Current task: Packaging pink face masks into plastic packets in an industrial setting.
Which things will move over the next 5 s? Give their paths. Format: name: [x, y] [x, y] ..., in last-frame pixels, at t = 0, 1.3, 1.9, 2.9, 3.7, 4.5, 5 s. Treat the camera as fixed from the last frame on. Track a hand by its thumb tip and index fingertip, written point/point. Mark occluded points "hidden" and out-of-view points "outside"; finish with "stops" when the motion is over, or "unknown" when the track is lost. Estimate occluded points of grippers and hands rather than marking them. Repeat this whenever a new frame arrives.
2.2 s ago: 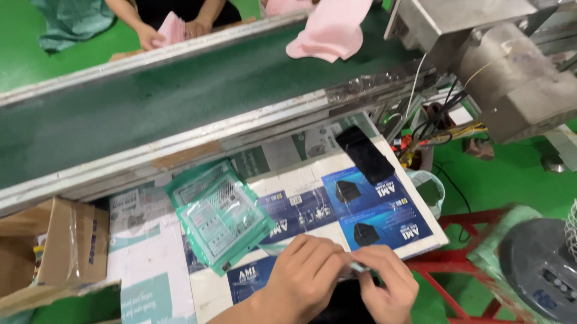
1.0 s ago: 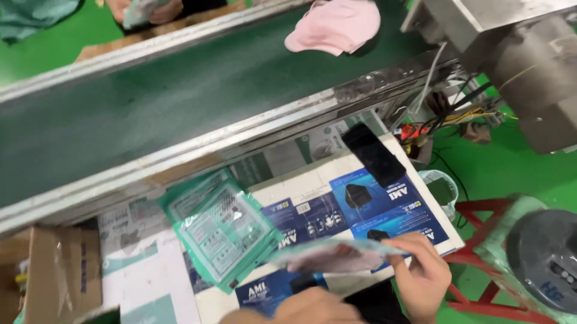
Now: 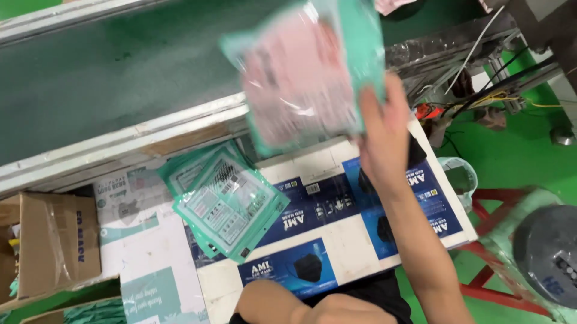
teal plastic mask packet: [305, 76] [64, 86] stops
stack of pink face masks: [395, 5] [243, 42] [363, 152] [346, 220] [365, 239] outside [386, 312]
teal plastic mask packet: [231, 205] [231, 205] [231, 205] [231, 205] [243, 198] [274, 208] [281, 225]
left hand: outside/[383, 320] [269, 139]/[242, 134] [366, 185]/[354, 151] [347, 250]/[350, 229] [269, 240]/[266, 222] [278, 264]/[286, 246] [296, 291]/[307, 274]
right hand: [363, 94]/[358, 81] [255, 63]/[242, 36] [385, 182]/[435, 148] [353, 240]/[359, 209] [369, 254]/[374, 229] [357, 321]/[333, 304] [380, 321]/[375, 291]

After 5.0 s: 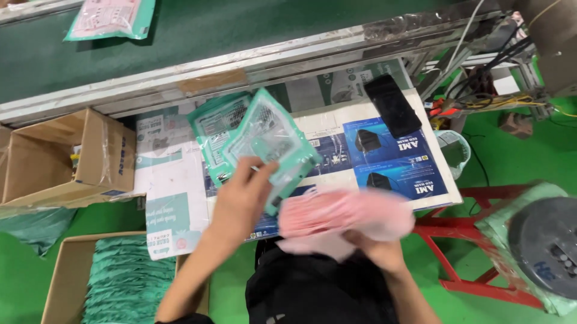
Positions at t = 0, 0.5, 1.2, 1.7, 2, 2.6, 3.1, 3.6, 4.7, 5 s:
stack of pink face masks: [343, 219] [346, 187] [313, 159] [312, 160] hidden hidden hidden hidden outside outside
teal plastic mask packet: [269, 148] [287, 164] [305, 163] [313, 191] [363, 178] [288, 138] [277, 119] [277, 122] outside outside
left hand: [266, 185]/[276, 167] [323, 195]/[323, 174] [329, 199]/[333, 186] [332, 202]/[332, 177] [352, 179]/[358, 167] [306, 167]/[312, 139] [273, 138]/[275, 116] [254, 121]/[248, 106] [245, 134]/[240, 116] [339, 198]/[349, 182]
right hand: [339, 233]/[338, 204] [342, 195]/[341, 176] [336, 186]/[335, 173] [347, 211]/[343, 194] [374, 191]/[378, 175] [343, 176]/[343, 158] [331, 151]/[325, 132] [321, 140]/[320, 128] outside [265, 10]/outside

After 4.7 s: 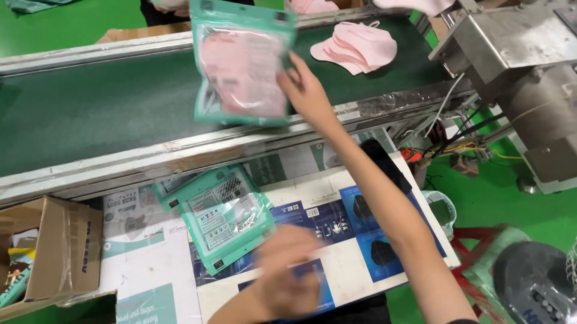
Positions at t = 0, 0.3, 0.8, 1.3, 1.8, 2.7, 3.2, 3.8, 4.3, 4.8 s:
stack of pink face masks: [242, 74] [111, 84] stops
teal plastic mask packet: [242, 65] [123, 94] stops
stack of pink face masks: [355, 47] [355, 47] [355, 47] [355, 47] [261, 56] [358, 181] [329, 223] [334, 212] [376, 210] [370, 211]
left hand: [310, 259]/[312, 247] [382, 287]/[385, 266] [385, 254]/[394, 253] [369, 224]/[383, 231] [374, 221]/[385, 228] [352, 197]/[344, 183] [345, 243]/[325, 202] [343, 247]/[333, 229] [213, 198]/[217, 177] [208, 185]/[214, 174]
right hand: [281, 87]/[288, 59] [268, 90]/[271, 64] [269, 92]/[270, 77] [258, 93]/[261, 80] [261, 82]/[264, 51] [392, 222]/[444, 197] [355, 248]/[356, 208] [354, 236]/[353, 214] [384, 224]/[397, 204] [382, 230]/[389, 209]

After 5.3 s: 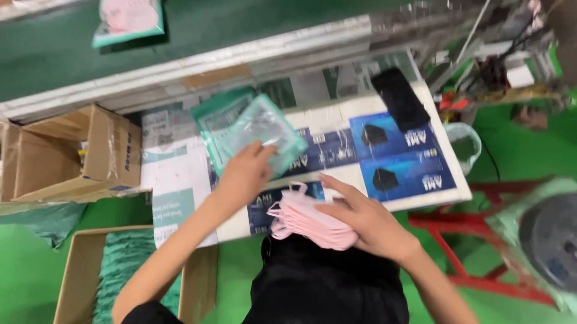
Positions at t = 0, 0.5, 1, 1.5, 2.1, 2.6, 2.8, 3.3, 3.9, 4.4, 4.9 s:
stack of pink face masks: [314, 219] [365, 218] [363, 183] [341, 189] [348, 145] [325, 154] hidden hidden hidden hidden hidden
teal plastic mask packet: [261, 140] [270, 125] [292, 159] [304, 139] [365, 156] [338, 158] [340, 155] [330, 150] [322, 155] [328, 149] [319, 145]
left hand: [262, 166]/[271, 149] [277, 170]/[289, 147] [331, 189]/[332, 167] [334, 181]/[342, 164] [357, 191]/[370, 162] [318, 142]/[319, 126] [308, 146]/[314, 128] [297, 146]/[303, 121] [298, 147]/[305, 125] [295, 136]/[294, 120] [280, 124]/[276, 111]
right hand: [334, 223]/[326, 190] [353, 237]/[350, 217] [355, 198]/[363, 172] [357, 188]/[370, 165] [376, 181]/[383, 163] [351, 168]/[361, 148] [352, 160]/[354, 140] [344, 156]/[335, 136] [338, 161]/[331, 139] [337, 150]/[334, 132] [335, 143]/[329, 127]

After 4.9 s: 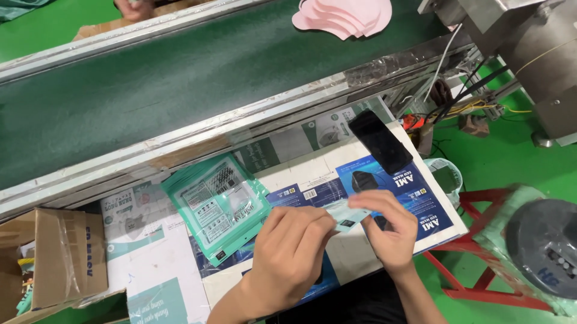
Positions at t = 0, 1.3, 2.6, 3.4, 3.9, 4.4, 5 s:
teal plastic mask packet: [338, 216] [61, 91] stops
stack of pink face masks: [343, 16] [343, 16] [223, 40] [348, 163] [326, 216] [350, 221] [351, 209]
left hand: [329, 229]/[329, 223] [327, 247]/[330, 228] [397, 321]/[395, 316] [328, 187]/[325, 164] [328, 238]/[303, 207] [361, 238]/[324, 191] [356, 245]/[337, 222]
right hand: [362, 217]/[357, 204] [257, 72]/[265, 47] [245, 55]/[225, 27] [392, 187]/[465, 156] [346, 230]/[352, 192] [358, 237]/[364, 195] [351, 238]/[347, 220]

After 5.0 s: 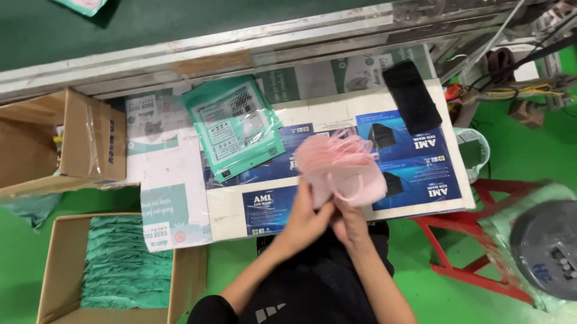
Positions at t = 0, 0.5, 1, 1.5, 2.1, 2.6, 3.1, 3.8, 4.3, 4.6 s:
stack of pink face masks: [341, 168] [363, 182] [290, 235] [362, 228] [346, 188] [317, 207] [317, 192] [317, 193] hidden hidden
teal plastic mask packet: [236, 128] [236, 128] [267, 154] [270, 151] [265, 173] [269, 166] [298, 171] [323, 203] [364, 242] [381, 247]
left hand: [332, 201]/[320, 175] [240, 172]/[247, 149] [267, 194]/[276, 176] [277, 199]/[289, 175] [310, 200]/[308, 183] [312, 215]/[318, 205] [321, 229]/[327, 208] [327, 241]/[344, 225] [350, 248]/[367, 243] [364, 257]/[384, 245]
right hand: [337, 198]/[340, 182] [359, 199]/[370, 176] [310, 221]/[290, 206] [345, 227]/[347, 206] [337, 202]/[342, 184] [329, 209]/[345, 176] [319, 216]/[327, 190] [335, 221]/[337, 211] [377, 242]/[381, 231] [388, 251]/[397, 239]

